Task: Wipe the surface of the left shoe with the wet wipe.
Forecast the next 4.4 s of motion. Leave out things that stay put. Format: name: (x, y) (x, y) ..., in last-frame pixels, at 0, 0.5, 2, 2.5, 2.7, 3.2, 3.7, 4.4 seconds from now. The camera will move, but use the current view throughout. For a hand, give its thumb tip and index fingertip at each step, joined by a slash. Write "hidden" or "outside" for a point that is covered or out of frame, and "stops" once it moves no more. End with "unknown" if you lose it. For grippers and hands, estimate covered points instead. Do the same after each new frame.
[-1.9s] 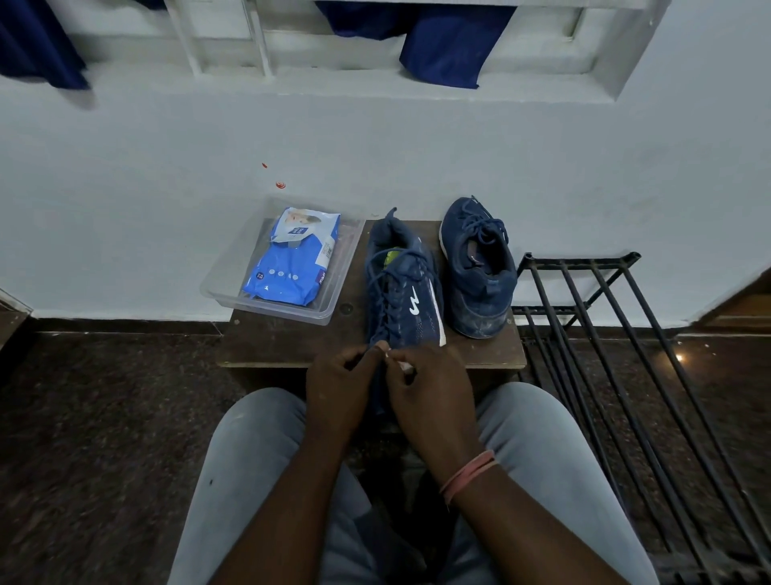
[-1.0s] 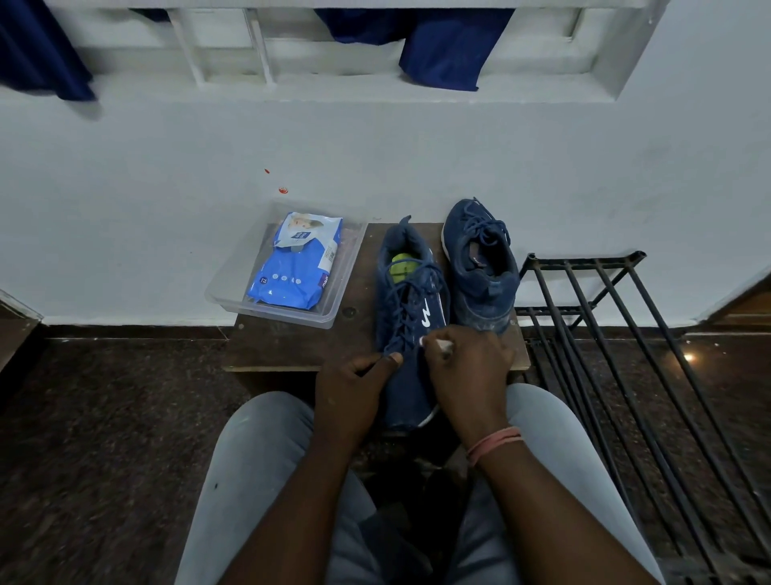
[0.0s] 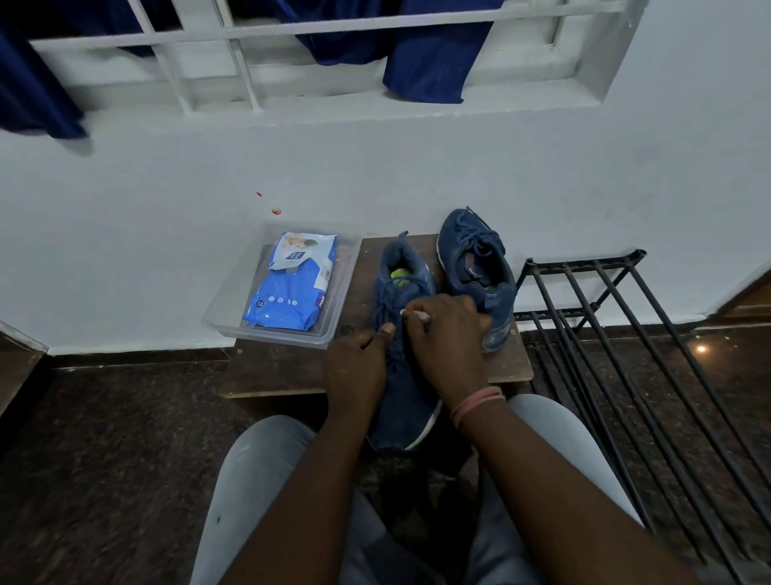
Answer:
crumpled white wet wipe: (418, 315) (413, 320) (433, 366) (459, 357) (449, 358) (435, 351) (434, 365) (443, 396)
left hand: (389, 328)/(378, 364) (388, 328)/(375, 365) (380, 326)/(382, 355) (409, 353)/(382, 357) (391, 353)/(370, 380) (407, 367)/(376, 396) (403, 365)/(376, 392) (403, 364)/(387, 388)
right hand: (415, 314)/(413, 329) (409, 317)/(410, 336) (434, 366)/(424, 372) (458, 357)/(453, 341) (444, 355)/(441, 355) (437, 356)/(431, 351) (428, 366)/(422, 372) (433, 392)/(430, 404)

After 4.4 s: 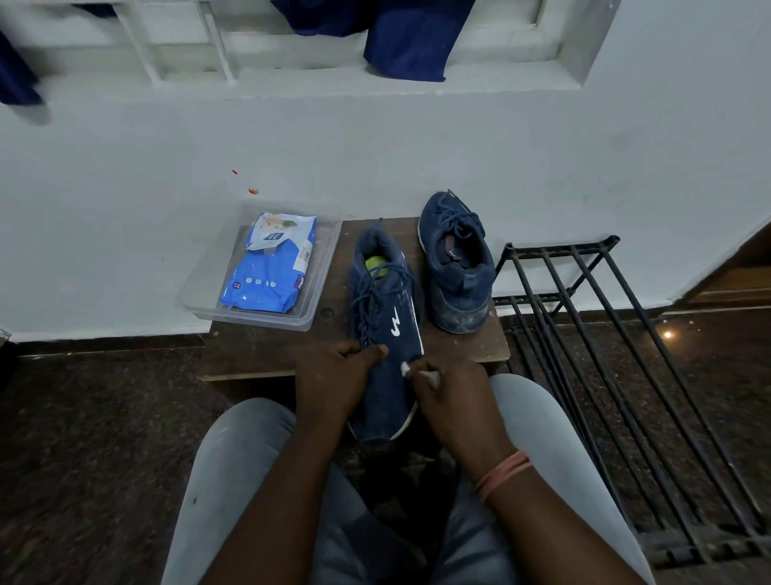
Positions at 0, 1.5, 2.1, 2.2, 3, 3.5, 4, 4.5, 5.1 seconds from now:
navy blue sneaker: (385, 334) (386, 332) (383, 327) (383, 327) (385, 332) (387, 333) (386, 351) (390, 337) (383, 338)
crumpled white wet wipe: (422, 375) (390, 399) (375, 367) (376, 380) (403, 384) (417, 358) (421, 352) stops
left hand: (383, 344)/(366, 369) (382, 351)/(374, 359) (371, 355)/(368, 363) (376, 356)/(371, 362) (383, 350)/(372, 357) (392, 337)/(365, 350) (412, 274)/(408, 255) (393, 235)/(397, 243) (316, 242)/(320, 223)
right hand: (412, 371)/(409, 383) (389, 401)/(374, 403) (371, 367)/(368, 374) (370, 378)/(361, 383) (390, 383)/(400, 395) (405, 351)/(404, 355) (412, 344)/(409, 344) (406, 341)/(409, 350) (406, 342)/(411, 350)

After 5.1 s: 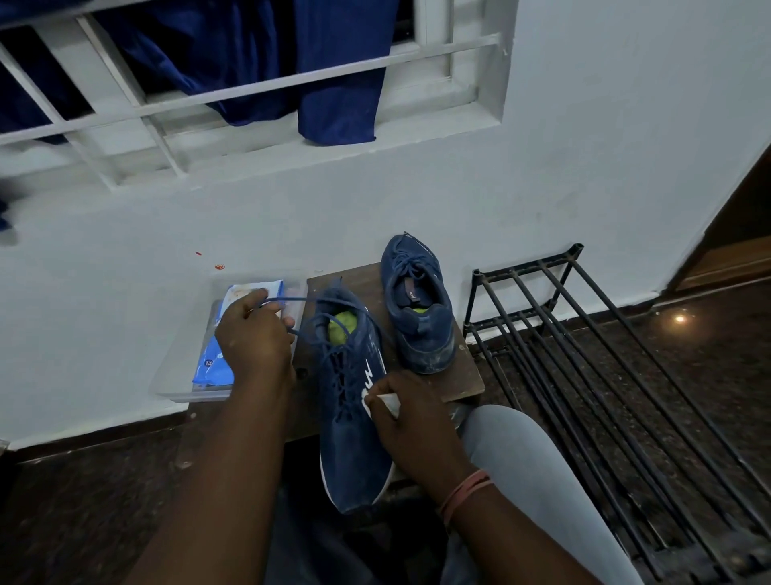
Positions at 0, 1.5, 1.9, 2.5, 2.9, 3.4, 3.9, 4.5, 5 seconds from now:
navy blue sneaker: (351, 394) (358, 397) (341, 421) (340, 434) (333, 434) (317, 438) (335, 447) (332, 443) (317, 439)
crumpled white wet wipe: (384, 403) (395, 393) (369, 389) (334, 381) (309, 359) (303, 410) (299, 367) (294, 367) (295, 407)
left hand: (269, 314)/(271, 293) (355, 316)/(345, 332) (324, 320)/(326, 353) (298, 340)/(313, 359) (284, 330)/(303, 354) (265, 332)/(281, 376) (267, 337)/(291, 369) (263, 338)/(283, 371) (242, 330)/(268, 358)
right hand: (371, 396)/(377, 403) (387, 386)/(385, 390) (369, 395)/(364, 381) (347, 386)/(336, 390) (327, 365)/(330, 386) (324, 410)/(332, 433) (322, 362)/(330, 394) (314, 366)/(319, 389) (313, 396)/(322, 414)

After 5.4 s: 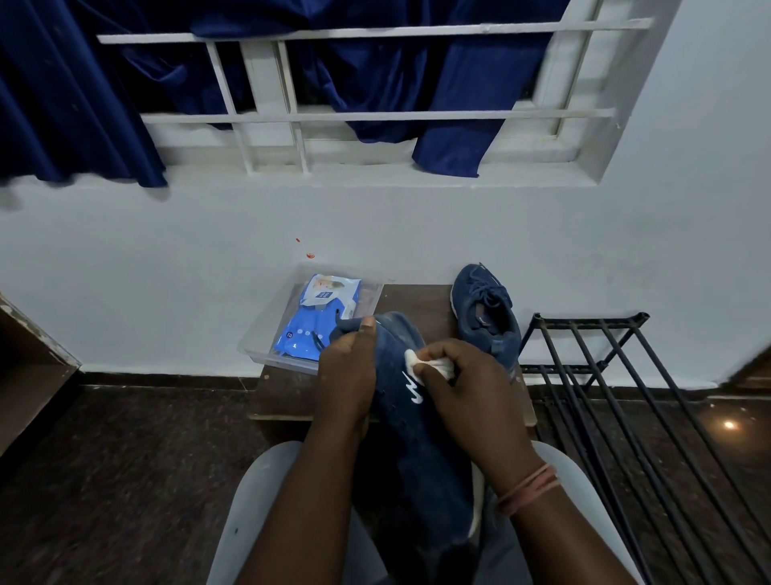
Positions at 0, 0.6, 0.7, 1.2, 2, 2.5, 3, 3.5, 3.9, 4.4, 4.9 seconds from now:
navy blue sneaker: (416, 432) (416, 436) (410, 436) (421, 453) (412, 324) (394, 344) (402, 379) (397, 372) (389, 326) (389, 314) (404, 323)
crumpled white wet wipe: (426, 365) (420, 359) (421, 365) (420, 364) (430, 269) (403, 302) (406, 319) (398, 326) (395, 364) (390, 330) (396, 355)
left hand: (369, 317)/(378, 340) (376, 332)/(384, 332) (375, 332)/(382, 340) (382, 321)/(402, 341) (375, 228)/(406, 255) (347, 276)/(386, 294) (371, 306)/(396, 315) (367, 306)/(385, 310) (347, 295)/(362, 289) (352, 297)/(373, 294) (350, 296)/(369, 292)
right hand: (418, 365)/(415, 365) (417, 353)/(414, 367) (414, 360)/(407, 368) (417, 367)/(407, 346) (440, 269)/(437, 261) (423, 346)/(401, 315) (407, 324)/(399, 315) (397, 322)/(375, 326) (396, 361)/(377, 366) (394, 329)/(382, 341) (397, 347)/(389, 362)

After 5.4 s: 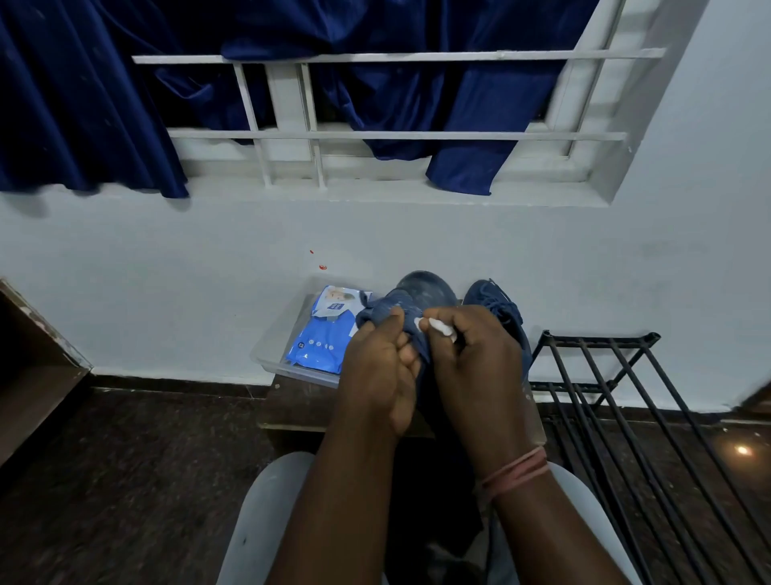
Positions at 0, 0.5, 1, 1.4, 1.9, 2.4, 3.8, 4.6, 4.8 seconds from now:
navy blue sneaker: (424, 350) (426, 352) (415, 332) (418, 328) (426, 314) (419, 320) (439, 364) (441, 331) (440, 333)
crumpled white wet wipe: (436, 326) (433, 339) (436, 338) (440, 328) (445, 291) (434, 300) (479, 307) (450, 305) (444, 317)
left hand: (397, 315)/(415, 314) (388, 277)/(439, 297) (373, 283)/(417, 301) (375, 276)/(422, 304) (399, 298)/(455, 303) (394, 300)/(439, 307) (377, 294)/(429, 305) (412, 292)/(458, 303) (413, 298)/(467, 310)
right hand: (434, 323)/(428, 325) (436, 342)/(424, 324) (438, 341)/(424, 331) (443, 330)/(427, 319) (452, 294)/(433, 283) (442, 304)/(424, 293) (479, 305)/(463, 293) (461, 315)/(443, 309) (451, 322)/(439, 305)

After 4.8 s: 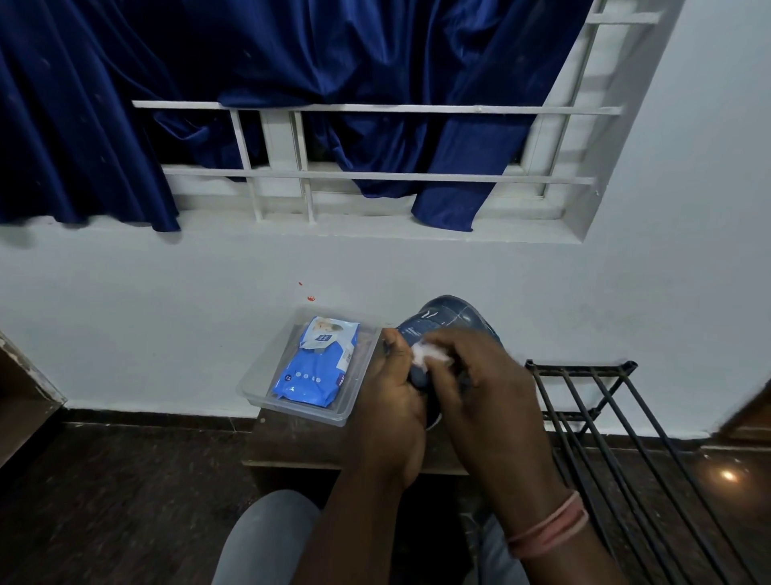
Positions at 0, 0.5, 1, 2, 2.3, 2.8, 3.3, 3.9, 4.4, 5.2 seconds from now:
navy blue sneaker: (424, 368) (425, 358) (430, 356) (417, 329) (421, 328) (423, 361) (421, 361) (420, 405) (432, 416) (413, 404)
crumpled white wet wipe: (428, 353) (428, 340) (437, 335) (400, 352) (401, 353) (433, 342) (451, 366) (418, 395) (423, 374) (404, 389)
left hand: (398, 334)/(450, 346) (399, 330)/(453, 341) (396, 330)/(447, 333) (375, 322)/(433, 331) (378, 323)/(440, 338) (387, 329)/(436, 330) (389, 331)/(423, 330) (396, 360)/(428, 375) (396, 366)/(420, 377) (393, 369)/(411, 384)
right hand: (434, 358)/(422, 342) (439, 346)/(433, 343) (448, 335)/(444, 337) (414, 367)/(406, 364) (410, 367)/(402, 365) (438, 334)/(445, 340) (453, 363)/(450, 352) (436, 398)/(426, 409) (444, 373)/(432, 376) (430, 392)/(413, 399)

